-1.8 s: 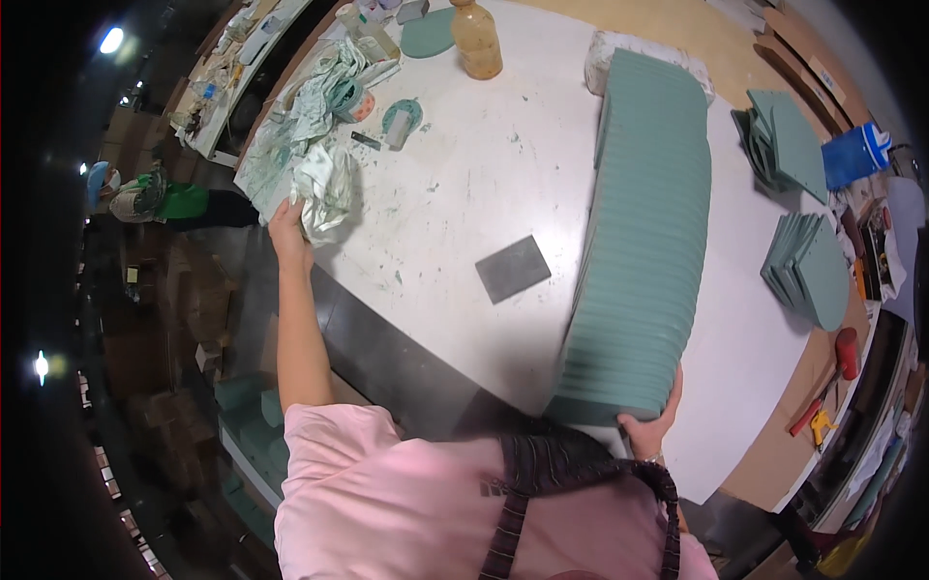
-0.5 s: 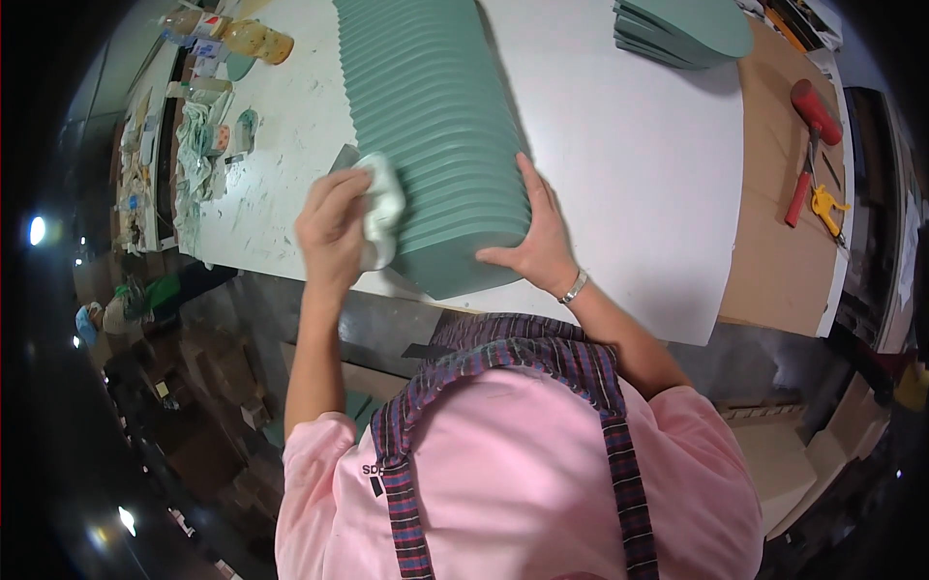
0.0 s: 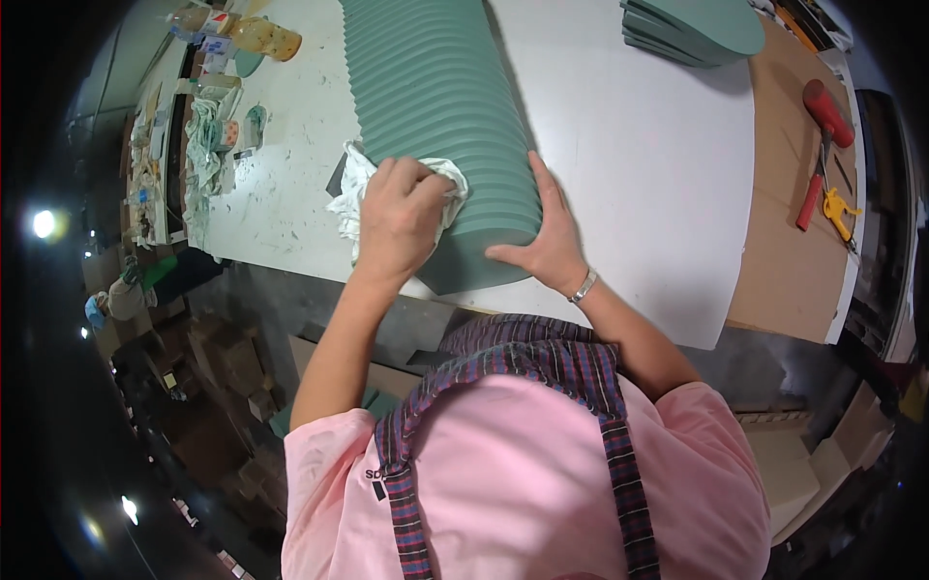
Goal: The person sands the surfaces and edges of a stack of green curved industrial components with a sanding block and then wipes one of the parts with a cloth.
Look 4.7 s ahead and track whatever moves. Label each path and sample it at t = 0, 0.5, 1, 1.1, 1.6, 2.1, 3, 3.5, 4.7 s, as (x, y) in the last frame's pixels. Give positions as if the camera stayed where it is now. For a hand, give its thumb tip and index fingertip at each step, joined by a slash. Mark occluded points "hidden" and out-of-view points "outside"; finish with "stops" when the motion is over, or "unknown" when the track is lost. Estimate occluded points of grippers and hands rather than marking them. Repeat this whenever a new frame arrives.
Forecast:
white wiping cloth: (395, 200) (410, 139) (388, 171) (395, 161) (388, 144) (358, 154) (358, 177) (401, 109) (385, 80)
long stack of green curved parts: (443, 128) (435, 117) (445, 109) (442, 109) (440, 115) (443, 117) (444, 127) (437, 121) (438, 112)
left hand: (427, 199)/(439, 189) (463, 137)/(471, 121) (405, 143)/(411, 126) (400, 134)/(412, 109) (441, 139)/(449, 126) (419, 157)/(421, 148) (389, 203)/(402, 184) (443, 111)/(455, 92) (407, 91)/(425, 77)
right hand: (486, 254)/(533, 152) (481, 252)/(525, 151) (482, 252)/(526, 151) (480, 254)/(521, 151) (482, 253)/(526, 153) (484, 252)/(525, 152) (484, 249)/(527, 150) (463, 243)/(521, 135) (464, 248)/(519, 142)

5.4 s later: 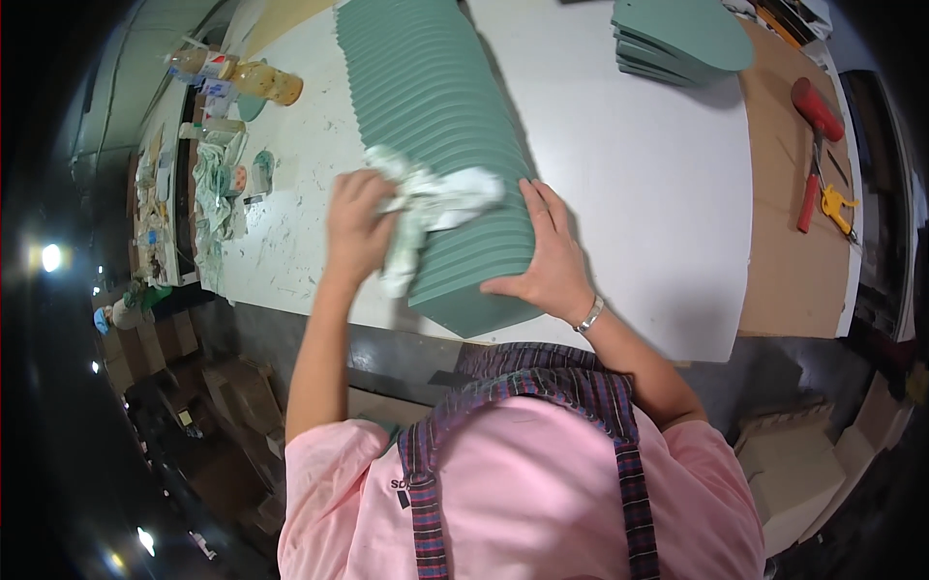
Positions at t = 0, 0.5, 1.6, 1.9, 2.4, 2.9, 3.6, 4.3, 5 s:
white wiping cloth: (424, 210) (423, 196) (376, 258) (427, 234) (462, 157) (396, 124) (386, 105) (378, 119) (380, 101)
long stack of green curved parts: (438, 159) (447, 168) (455, 180) (447, 164) (449, 146) (450, 148) (461, 144) (458, 135) (451, 138)
left hand: (386, 213)/(388, 189) (381, 206)/(400, 180) (376, 238)/(369, 235) (468, 257)/(487, 240) (504, 97)/(521, 72) (419, 112)/(427, 106) (402, 79)/(400, 70) (386, 123)/(398, 110) (387, 88)/(394, 71)
right hand: (484, 289)/(528, 183) (487, 289)/(530, 179) (510, 269)/(555, 181) (509, 266)/(552, 182) (507, 276)/(559, 196) (493, 289)/(552, 196) (503, 172)/(552, 108) (471, 131)/(510, 85) (462, 130)/(506, 85)

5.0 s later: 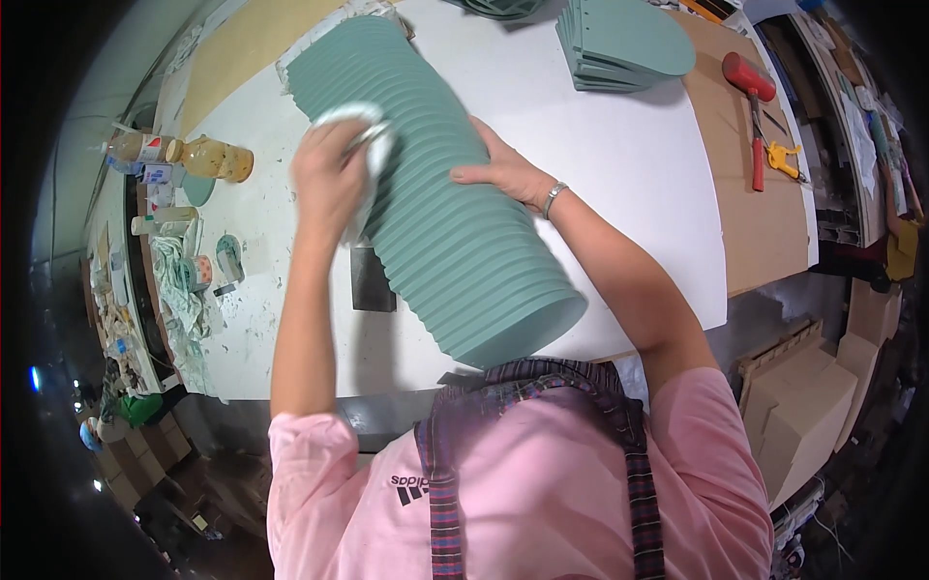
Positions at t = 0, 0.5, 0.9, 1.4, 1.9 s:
white wiping cloth: (357, 162) (353, 168) (352, 156) (327, 197) (341, 158)
left hand: (362, 147)/(367, 128) (363, 127)/(362, 119) (388, 116)/(387, 104) (331, 174)/(327, 163) (365, 211)/(372, 186)

